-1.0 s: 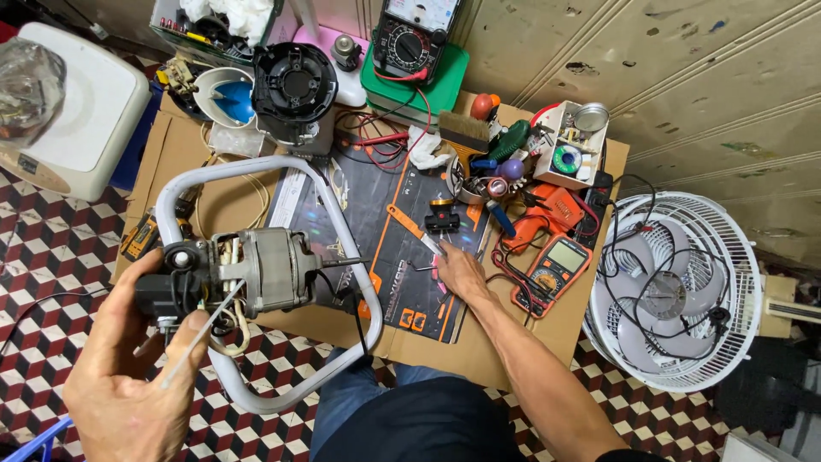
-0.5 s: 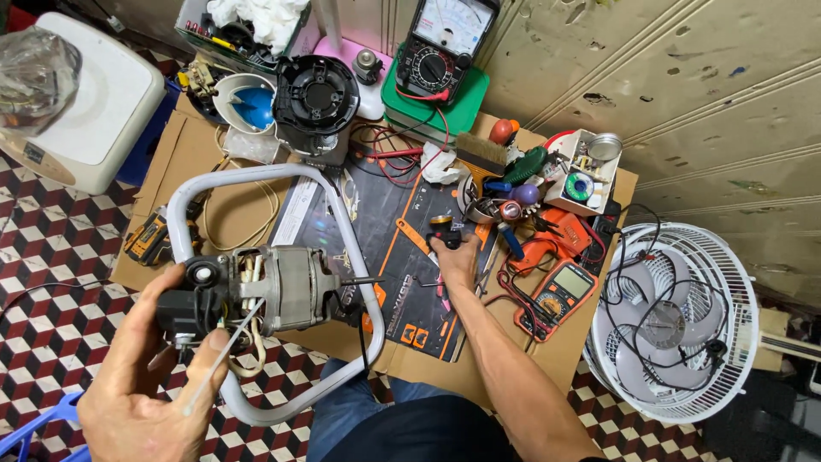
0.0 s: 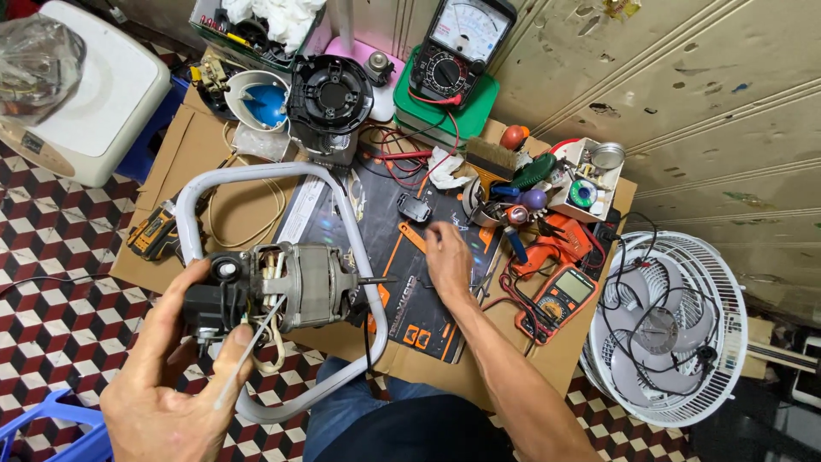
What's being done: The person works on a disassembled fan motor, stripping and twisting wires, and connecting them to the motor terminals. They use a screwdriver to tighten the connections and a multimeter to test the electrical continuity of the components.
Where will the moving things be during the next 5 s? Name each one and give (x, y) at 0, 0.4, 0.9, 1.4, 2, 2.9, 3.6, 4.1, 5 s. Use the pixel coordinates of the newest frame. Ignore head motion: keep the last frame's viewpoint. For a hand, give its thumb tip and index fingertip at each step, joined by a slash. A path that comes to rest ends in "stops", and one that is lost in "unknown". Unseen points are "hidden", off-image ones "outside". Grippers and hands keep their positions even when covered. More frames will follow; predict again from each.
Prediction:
fan motor on grey tubular stand: (293, 287) (286, 290) (279, 291) (277, 283) (279, 268) (291, 313) (242, 361) (245, 357) (271, 405)
metal tweezers: hidden hidden hidden (482, 250) hidden hidden (553, 237) (416, 261) (360, 276)
blue-handled tool: (516, 244) (516, 244) (516, 244) (516, 244) (515, 247) (481, 267) (481, 267) hidden hidden
left hand: (246, 331)/(204, 266) (249, 336)/(198, 267) (243, 339)/(194, 272) (231, 326)/(187, 265) (228, 302)/(189, 243) (264, 342)/(217, 273) (240, 381)/(165, 315) (238, 398)/(188, 340) outside/(209, 410)
right hand: (429, 234)/(438, 226) (489, 228)/(492, 216) (482, 208)/(485, 201) (509, 257)/(505, 253) (517, 258)/(524, 243) (523, 228)/(530, 221) (587, 216)/(566, 230) (436, 242)/(426, 239) (356, 276)/(355, 254)

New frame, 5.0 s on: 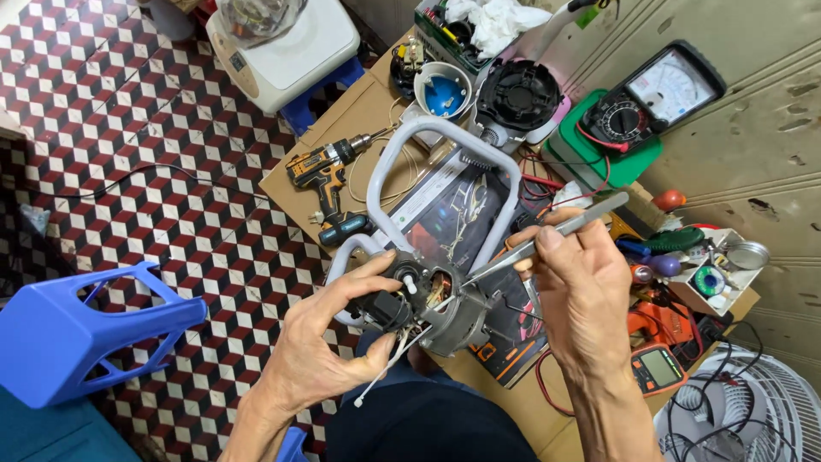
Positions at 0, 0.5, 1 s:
fan motor on grey tubular stand: (434, 305) (442, 332) (445, 357)
metal tweezers: (549, 236) (558, 288) (561, 309)
left hand: (390, 342)/(392, 285) (402, 383)/(408, 326) (394, 409)/(413, 354)
right hand: (549, 234)/(549, 218) (544, 293)/(551, 272) (546, 312)/(551, 292)

